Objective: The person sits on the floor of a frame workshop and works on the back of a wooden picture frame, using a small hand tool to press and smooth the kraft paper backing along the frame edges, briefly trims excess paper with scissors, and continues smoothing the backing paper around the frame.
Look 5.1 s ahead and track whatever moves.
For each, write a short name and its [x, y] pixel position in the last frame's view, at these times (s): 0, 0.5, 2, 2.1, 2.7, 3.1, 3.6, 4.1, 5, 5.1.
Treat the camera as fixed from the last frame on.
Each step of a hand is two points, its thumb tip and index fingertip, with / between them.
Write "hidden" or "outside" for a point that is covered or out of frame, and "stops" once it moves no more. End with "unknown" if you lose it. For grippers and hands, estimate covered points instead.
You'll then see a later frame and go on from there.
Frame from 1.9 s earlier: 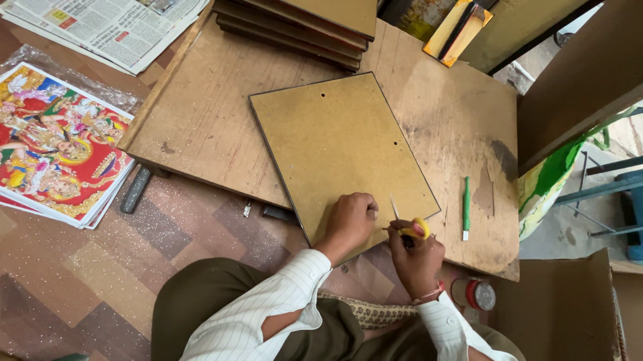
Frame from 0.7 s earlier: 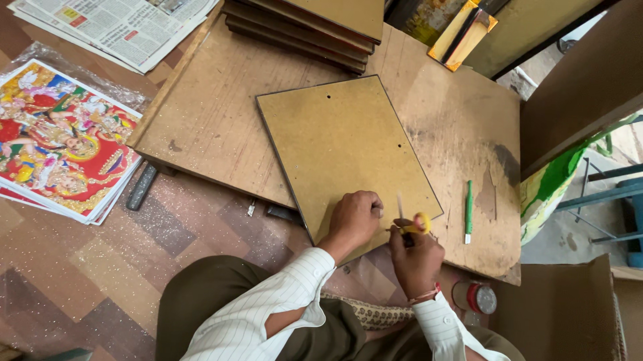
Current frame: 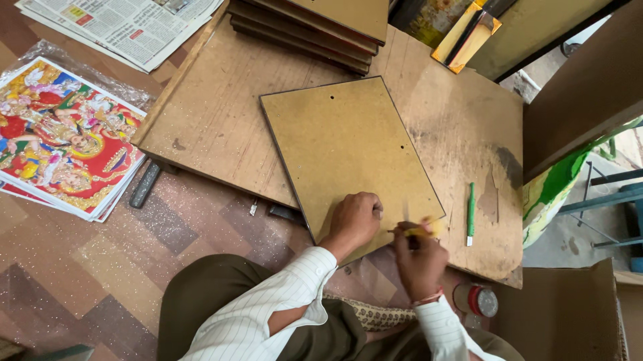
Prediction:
yellow-handled scissors: [412, 230] [420, 223] [406, 233] [409, 231] [486, 239] stops
small black-handled screwdriver: [412, 240] [418, 236] [417, 249] [421, 247] [426, 251] [430, 253] [417, 256] [406, 250] stops
left hand: [378, 212]/[378, 214] [378, 212]/[378, 214] [375, 214]/[373, 213] [375, 215]/[372, 214] [381, 217]/[380, 217] [379, 221]/[378, 226] [386, 226]/[385, 235] [381, 218]/[377, 217] stops
right hand: [400, 229]/[404, 224] [400, 227]/[403, 221] [403, 240]/[413, 232] [408, 237]/[415, 230] [487, 238]/[488, 242] [410, 240]/[414, 231] [402, 240]/[403, 235] [390, 238]/[392, 236] stops

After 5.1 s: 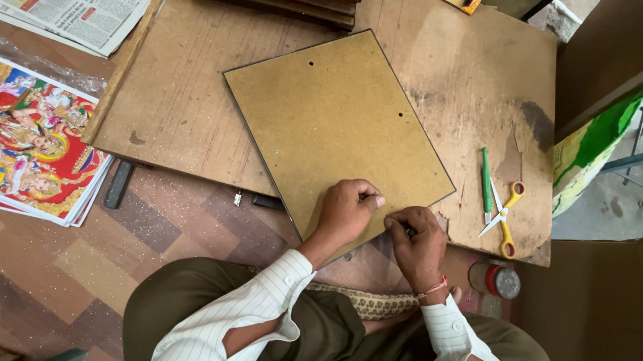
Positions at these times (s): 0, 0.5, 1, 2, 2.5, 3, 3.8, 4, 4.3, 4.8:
small black-handled screwdriver: [409, 231] [411, 220] [416, 221] [410, 222] [410, 221] [410, 221] [448, 228] [425, 223] [425, 222] [426, 228]
left hand: [381, 200]/[378, 200] [369, 210]/[372, 207] [373, 209]/[376, 207] [383, 210]/[383, 210] [383, 209]/[383, 210] [382, 209]/[382, 211] [375, 209]/[384, 207] [379, 211]/[385, 211] stops
right hand: [391, 221]/[393, 217] [389, 217]/[393, 213] [392, 213]/[396, 205] [392, 213]/[396, 207] [393, 214]/[395, 207] [392, 213]/[394, 208] [464, 221]/[481, 195] [443, 215]/[445, 197] [422, 221]/[443, 194] [423, 228]/[445, 212]

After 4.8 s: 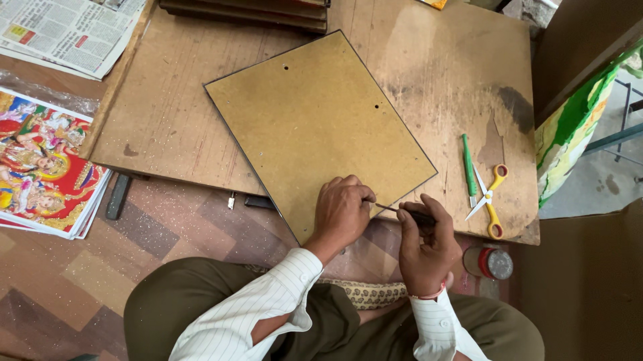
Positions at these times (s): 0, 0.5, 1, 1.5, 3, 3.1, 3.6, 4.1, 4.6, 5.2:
small black-handled screwdriver: [408, 214] [406, 214] [405, 215] [410, 213] [403, 213] [402, 214] [395, 228] stops
right hand: [405, 214]/[424, 197] [404, 214]/[419, 199] [404, 213]/[416, 203] [406, 208]/[424, 203] [396, 202]/[409, 209] [405, 207]/[410, 207] [394, 235]/[397, 225] stops

